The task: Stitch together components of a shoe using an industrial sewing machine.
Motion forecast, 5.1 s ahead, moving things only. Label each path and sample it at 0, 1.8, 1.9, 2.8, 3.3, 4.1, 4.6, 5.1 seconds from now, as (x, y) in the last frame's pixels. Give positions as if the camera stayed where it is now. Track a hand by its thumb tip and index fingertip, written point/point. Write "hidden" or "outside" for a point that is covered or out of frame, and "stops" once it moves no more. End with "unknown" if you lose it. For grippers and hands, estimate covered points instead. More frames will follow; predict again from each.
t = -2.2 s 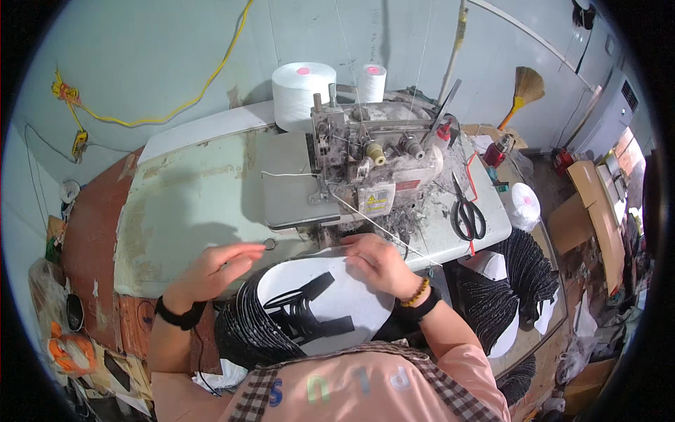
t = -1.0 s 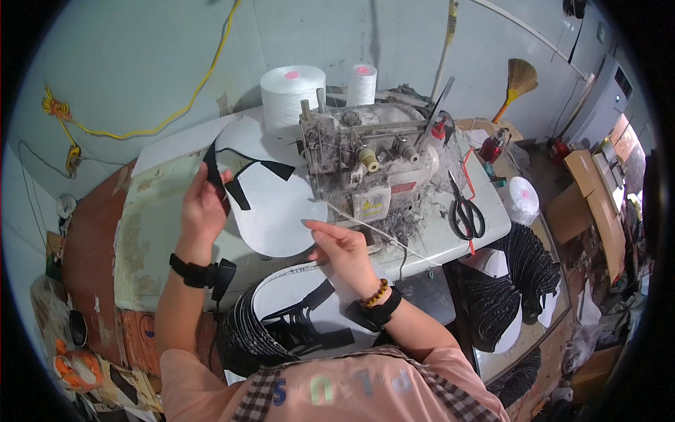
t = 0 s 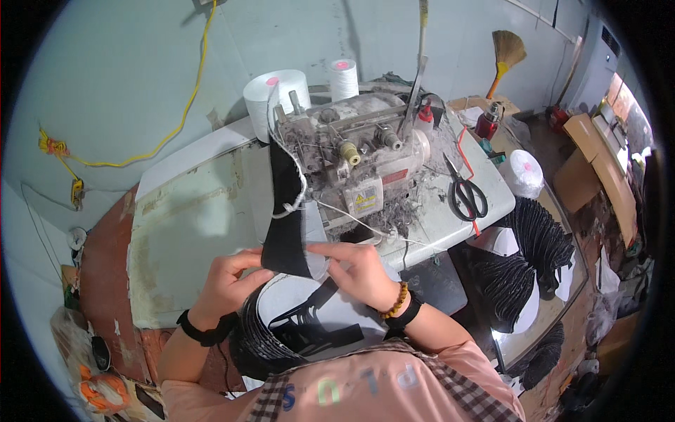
black and white shoe upper: (292, 216) (270, 245) (270, 244) (244, 199) (261, 226) (217, 234) stops
black and white shoe upper: (316, 314) (316, 314) (316, 314) (316, 314) (316, 314) (305, 235) (252, 209) (251, 237)
left hand: (267, 276)/(270, 268) (234, 204)/(256, 210) (239, 203)/(258, 209) (204, 219)/(209, 205) (283, 273)/(282, 261) (231, 257)/(228, 263) (207, 172)/(228, 172) (248, 295)/(249, 284)
right hand: (332, 262)/(312, 248) (328, 264)/(307, 248) (329, 264)/(308, 248) (322, 233)/(308, 215) (338, 252)/(337, 235) (375, 211)/(375, 205) (315, 236)/(304, 229) (318, 247)/(302, 234)

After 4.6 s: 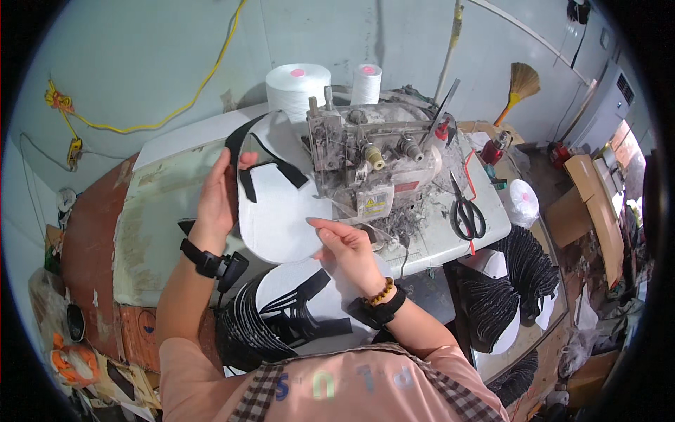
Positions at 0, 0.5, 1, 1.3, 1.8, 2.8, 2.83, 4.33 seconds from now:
black and white shoe upper: (276, 195) (261, 225) (300, 188) (294, 185) (286, 202) (231, 160) (223, 170) (191, 229)
black and white shoe upper: (314, 304) (314, 304) (314, 304) (314, 304) (314, 304) (314, 304) (314, 304) (279, 202)
left hand: (221, 150)/(242, 155) (246, 283)/(248, 272) (269, 248)/(277, 239) (240, 199)/(276, 213) (232, 168)/(258, 172) (233, 189)/(230, 194) (228, 196)/(224, 200) (221, 155)/(238, 165)
right hand: (321, 233)/(310, 224) (322, 244)/(307, 229) (327, 266)/(311, 249) (329, 258)/(313, 236) (333, 243)/(319, 225) (342, 267)/(343, 253) (345, 265)/(345, 253) (324, 234)/(315, 224)

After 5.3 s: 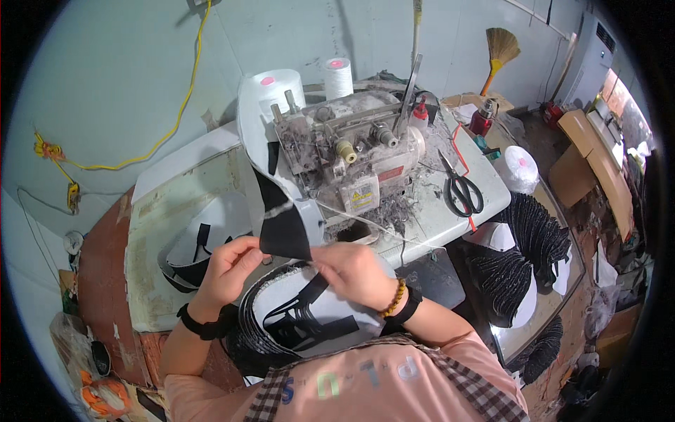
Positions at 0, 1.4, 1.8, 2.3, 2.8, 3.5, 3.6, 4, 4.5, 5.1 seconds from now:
black and white shoe upper: (276, 195) (260, 221) (247, 171) (209, 229) stops
black and white shoe upper: (313, 311) (313, 311) (313, 311) (293, 241) (249, 197) (273, 199) (277, 187) (273, 204) (272, 232) (253, 189)
left hand: (260, 254)/(267, 250) (269, 260)/(276, 261) (258, 195)/(255, 214) (250, 256)/(250, 229) (190, 190)/(201, 191) (255, 271)/(263, 268) (256, 260)/(263, 258) (242, 240)/(265, 229) (213, 197)/(250, 202) (196, 188)/(214, 187)
right hand: (324, 261)/(307, 248) (326, 237)/(318, 218) (336, 278)/(333, 257) (336, 219)/(331, 204) (307, 234)/(295, 227) (332, 256)/(312, 241) (327, 260)/(312, 243) (323, 254)/(308, 240) (330, 245)/(314, 232) (320, 234)/(306, 219)

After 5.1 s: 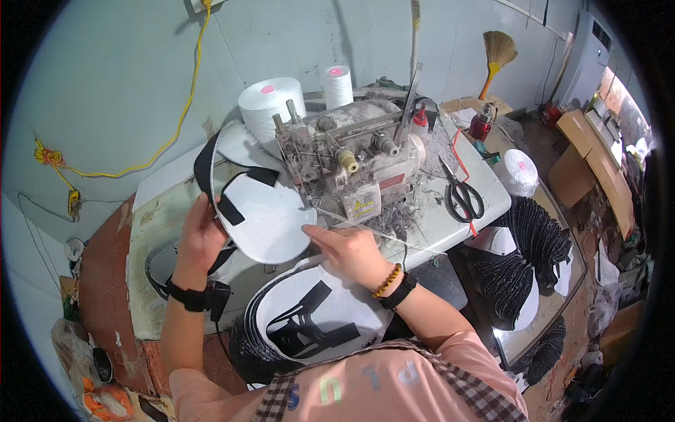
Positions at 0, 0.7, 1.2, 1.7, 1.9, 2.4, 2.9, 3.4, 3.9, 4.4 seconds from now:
black and white shoe upper: (256, 200) (236, 197) (183, 243) stops
black and white shoe upper: (319, 313) (319, 313) (293, 235) (252, 207) (251, 227) (283, 216) (281, 207) (276, 229) (250, 221) (247, 199)
left hand: (198, 198)/(216, 196) (270, 226)/(264, 218) (242, 264)/(241, 255) (194, 196)/(207, 198) (201, 249)/(214, 251) (267, 290)/(265, 289) (243, 256)/(264, 242) (221, 206)/(247, 208) (221, 243)/(230, 237) (265, 222)/(262, 217)
right hand: (322, 243)/(308, 228) (335, 281)/(331, 263) (354, 221)/(351, 211) (309, 244)/(296, 235) (310, 246)/(296, 236) (334, 260)/(314, 248) (315, 268)/(305, 253) (332, 255)/(314, 240) (321, 239)/(307, 225) (337, 288)/(332, 267)

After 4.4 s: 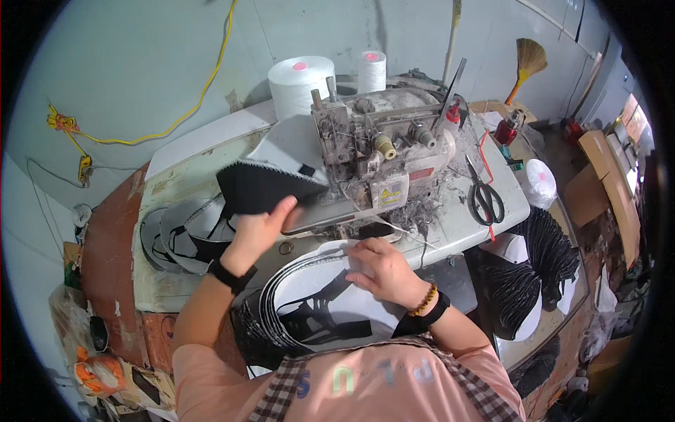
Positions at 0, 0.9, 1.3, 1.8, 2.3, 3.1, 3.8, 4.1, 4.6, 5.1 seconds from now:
black and white shoe upper: (276, 174) (206, 210) (206, 210) (206, 210) (206, 210) hidden hidden hidden hidden hidden
black and white shoe upper: (332, 301) (290, 191) (279, 218) (317, 174) (318, 212) (276, 188) (239, 172) (225, 206) stops
black and white shoe upper: hidden (333, 304) (333, 304) (333, 304) (333, 304) (333, 304) (333, 304) (329, 207) (287, 187) (293, 223)
left hand: (287, 200)/(284, 196) (232, 157)/(254, 164) (242, 257)/(246, 252) (283, 255)/(291, 252) (248, 206)/(296, 207) (247, 229)/(255, 219) (245, 198)/(240, 214) (250, 242)/(246, 243) (217, 160)/(234, 166) (278, 300)/(280, 294)
right hand: (353, 276)/(351, 255) (336, 228)/(325, 218) (335, 234)/(321, 223) (354, 252)/(340, 240) (348, 251)/(333, 231) (344, 225)/(333, 209) (366, 259)/(368, 247) (392, 206)/(395, 203) (331, 233)/(319, 221) (345, 242)/(330, 229)

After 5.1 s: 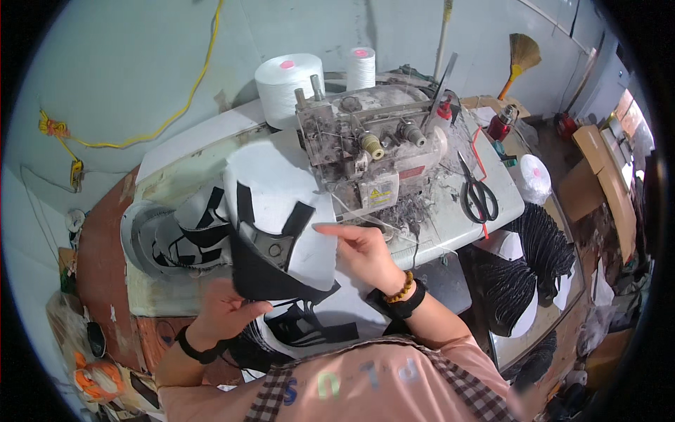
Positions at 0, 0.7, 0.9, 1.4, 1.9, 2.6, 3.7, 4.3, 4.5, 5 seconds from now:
black and white shoe upper: (280, 227) (314, 221) (295, 231) (265, 186) (269, 191) (213, 216) stops
black and white shoe upper: (319, 322) (319, 322) (319, 322) (319, 322) (319, 322) (300, 244) (295, 184) (310, 216) (289, 205) (270, 211)
left hand: (267, 305)/(269, 298) (237, 219)/(279, 228) (227, 187)/(261, 193) (213, 187)/(223, 187) (293, 221)/(288, 209) (259, 241)/(265, 217) (268, 264)/(276, 256) (230, 188)/(262, 194) (227, 178)/(251, 180) (261, 252)/(270, 245)
right hand: (335, 244)/(318, 230) (333, 256)/(322, 230) (338, 247)/(325, 227) (335, 232)/(319, 211) (341, 274)/(338, 253) (349, 219)/(344, 205) (345, 257)/(329, 245) (339, 255)/(324, 232) (338, 248)/(326, 228) (339, 229)/(330, 217)

